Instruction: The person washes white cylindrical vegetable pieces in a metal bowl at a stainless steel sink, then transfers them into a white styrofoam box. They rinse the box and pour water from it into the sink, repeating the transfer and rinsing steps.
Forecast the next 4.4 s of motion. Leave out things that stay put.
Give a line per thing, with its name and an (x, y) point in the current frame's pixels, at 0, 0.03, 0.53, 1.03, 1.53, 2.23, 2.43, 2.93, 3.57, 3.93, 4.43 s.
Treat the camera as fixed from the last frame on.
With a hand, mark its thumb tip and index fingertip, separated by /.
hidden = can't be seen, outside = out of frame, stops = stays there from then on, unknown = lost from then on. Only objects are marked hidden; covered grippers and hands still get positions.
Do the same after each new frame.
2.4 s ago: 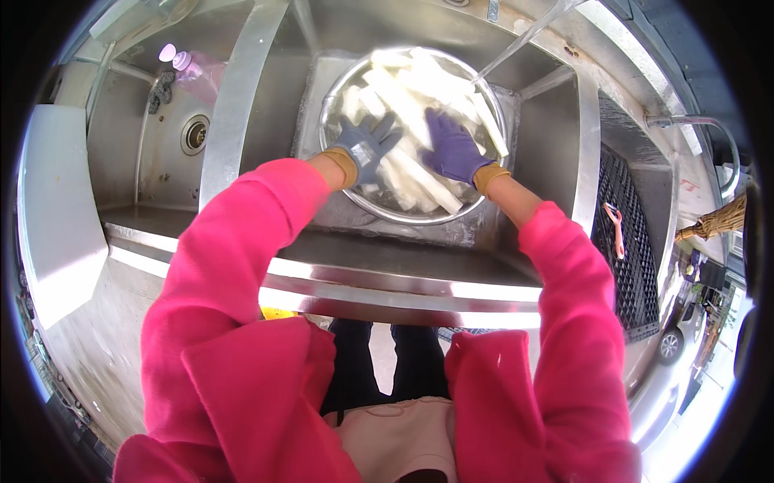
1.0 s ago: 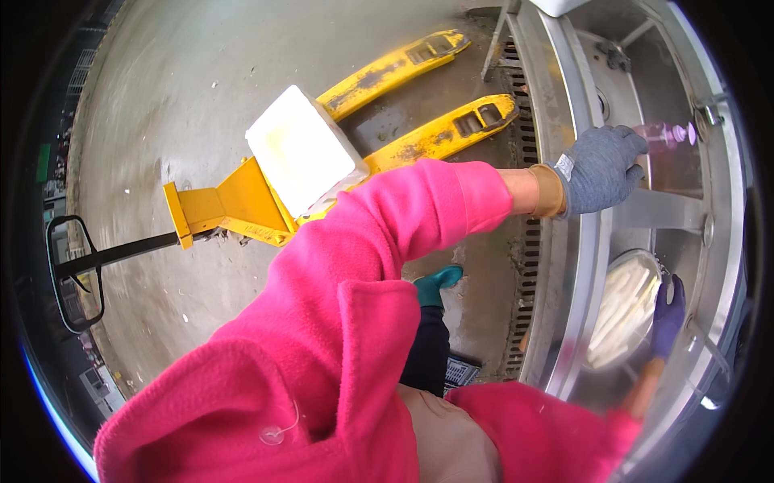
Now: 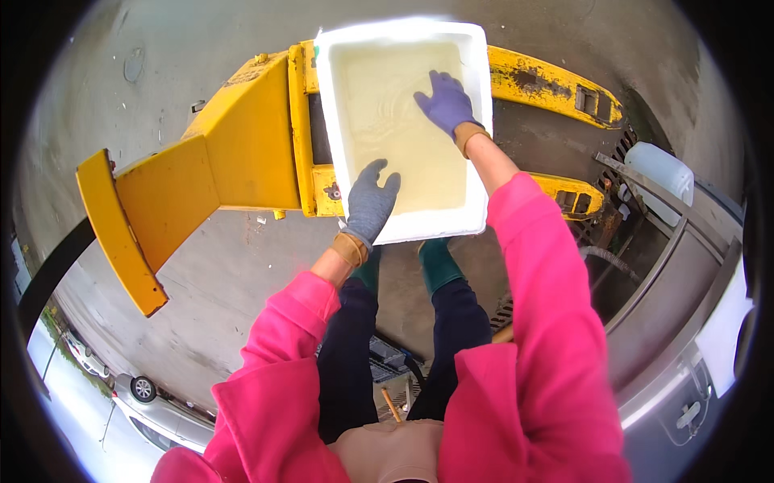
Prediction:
bunch of long white vegetable pieces: hidden hidden hidden hidden hidden hidden hidden hidden (399, 160) (394, 171) (394, 194)
left hand: (396, 176)/(382, 164) (396, 179)/(382, 167) (404, 154)/(389, 145) (384, 146)/(378, 148) (393, 176)/(390, 176) (394, 206)/(387, 200) (392, 197)/(388, 195) (390, 200)/(389, 197) (416, 160)/(417, 160) (412, 178)/(413, 175) (413, 207)/(411, 203)
right hand: (420, 96)/(435, 74) (414, 89)/(429, 67) (417, 101)/(422, 95) (411, 158)/(418, 157) (413, 165)/(412, 168) (411, 179)/(414, 182) (414, 181)/(418, 183) (418, 188)/(422, 187) (421, 129)/(421, 137) (403, 127)/(410, 139) (369, 102)/(370, 84)

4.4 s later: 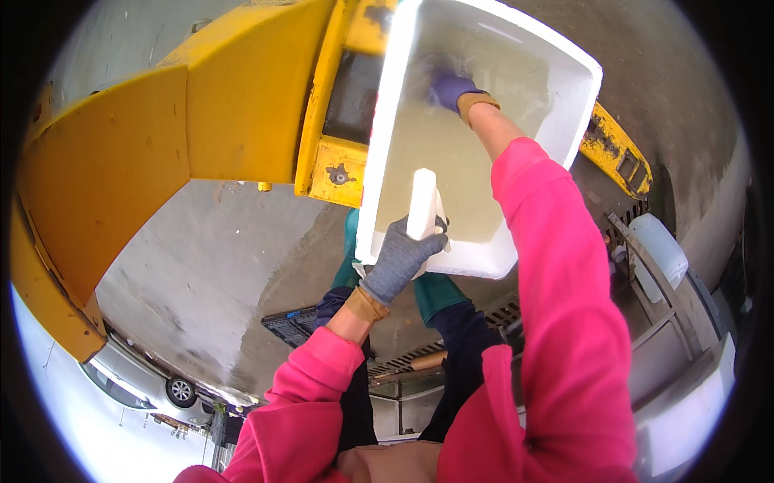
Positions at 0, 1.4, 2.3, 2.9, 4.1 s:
bunch of long white vegetable pieces: (424, 215) (420, 222) (416, 220) (419, 224) (411, 246)
bunch of long white vegetable pieces: hidden hidden (493, 196) (508, 176) (557, 228)
left hand: (444, 240)/(441, 232) (443, 243)/(440, 235) (439, 243)/(435, 234) (442, 248)/(442, 238) (448, 259)/(449, 225)
right hand: (414, 83)/(420, 62) (432, 194)/(434, 195) (454, 197)/(453, 191) (483, 196)/(484, 189) (571, 225)/(545, 195)

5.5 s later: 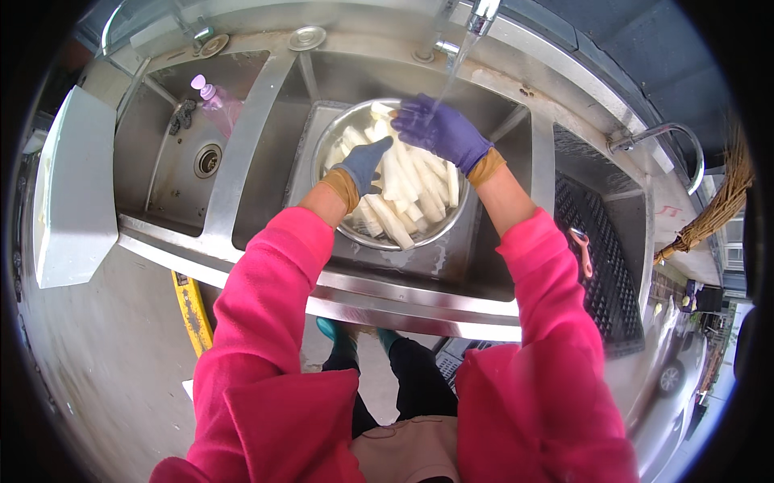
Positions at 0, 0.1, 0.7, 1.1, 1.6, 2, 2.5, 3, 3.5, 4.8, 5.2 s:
left hand: (391, 140)/(386, 147) (394, 125)/(393, 132) (445, 109)/(444, 113) (453, 119)/(446, 128) (408, 103)/(425, 106) (367, 108)/(366, 110) (146, 229)/(150, 218) (199, 389)/(201, 385) (242, 405)/(237, 403) (250, 404)/(245, 403) (250, 405)/(245, 403)
right hand: (425, 96)/(402, 103) (421, 94)/(397, 100) (442, 100)/(424, 101) (404, 131)/(401, 132) (404, 108)/(401, 112) (425, 153)/(426, 151) (302, 118)/(301, 115) (174, 367)/(175, 361) (236, 392)/(233, 392) (268, 365)/(272, 358) (289, 391)/(295, 386)

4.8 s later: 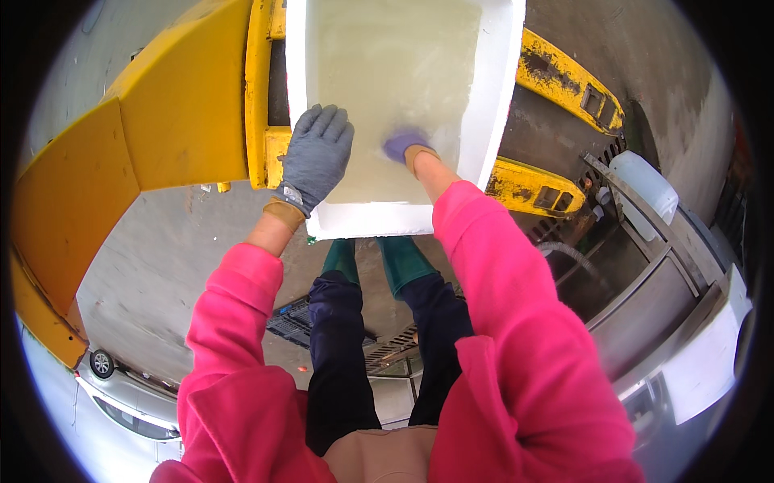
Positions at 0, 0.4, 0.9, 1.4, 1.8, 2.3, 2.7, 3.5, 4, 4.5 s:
handful of small white vegetable bits: hidden hidden hidden hidden hidden hidden (376, 119) (363, 204) (359, 203) (360, 190)
left hand: (342, 141)/(348, 126) (339, 141)/(345, 125) (342, 140)/(345, 126) (345, 144)/(349, 126) (345, 143)/(348, 126) (345, 140)/(357, 121) (365, 142)/(358, 117) (359, 182)/(378, 184) (354, 178)/(375, 175) (355, 167)/(367, 160)
right hand: (386, 143)/(390, 144) (329, 177)/(332, 178) (334, 151)/(341, 146) (320, 148)/(314, 142) (328, 133)/(317, 132) (338, 114)/(329, 108) (385, 114)/(370, 104) (340, 65)/(347, 54) (353, 134)/(361, 131) (369, 172)/(359, 169)

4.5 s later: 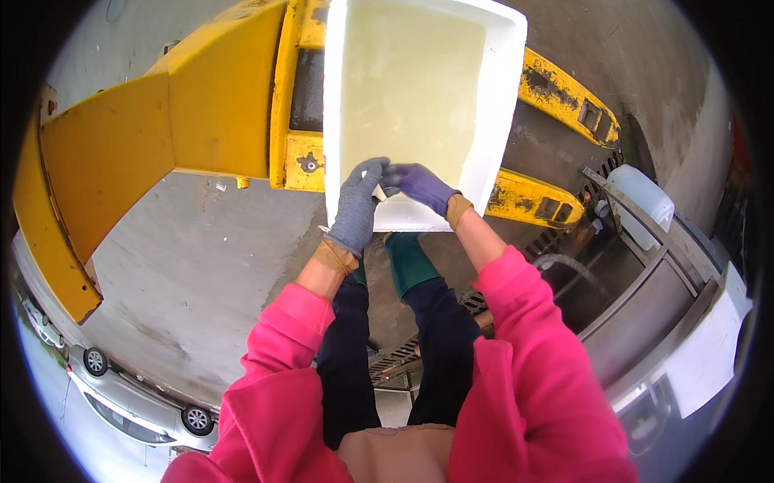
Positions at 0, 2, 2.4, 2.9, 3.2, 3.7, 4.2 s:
left hand: (377, 165)/(387, 161) (594, 425)/(602, 406) (562, 450)/(563, 442) (543, 443)/(536, 442) (545, 442)/(542, 437) (607, 417)/(609, 405) (412, 61)/(419, 27)
right hand: (386, 175)/(376, 173) (532, 428)/(533, 417) (534, 441)/(540, 433) (541, 448)/(539, 444) (534, 437)/(540, 437) (554, 445)/(558, 437) (522, 279)/(529, 269)

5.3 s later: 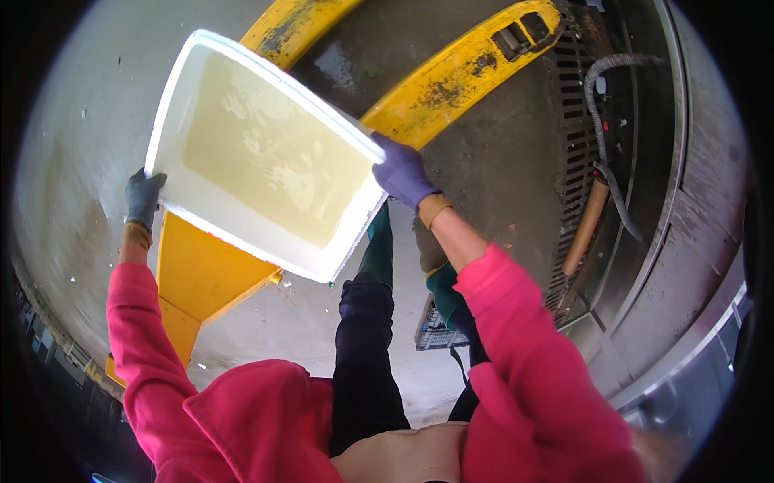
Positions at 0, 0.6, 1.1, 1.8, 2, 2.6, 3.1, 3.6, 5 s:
white styrofoam box: (266, 155) (512, 236) (554, 276) (556, 258) (555, 251) (524, 235) (543, 235) (561, 242) (571, 239)
left hand: (161, 173)/(159, 171) (272, 158)/(265, 146) (482, 163)/(475, 154) (506, 153)/(504, 141) (508, 144)/(507, 134) (444, 239)/(446, 242) (462, 240)/(461, 241) (493, 245)/(488, 245) (522, 234)/(509, 233)
right hand: (379, 159)/(375, 134) (489, 260)/(493, 235) (524, 313)/(528, 298) (520, 303)/(520, 294) (525, 301)/(525, 293) (529, 301)/(529, 294) (550, 298)/(555, 284) (570, 286)/(564, 285) (582, 281)/(583, 271)

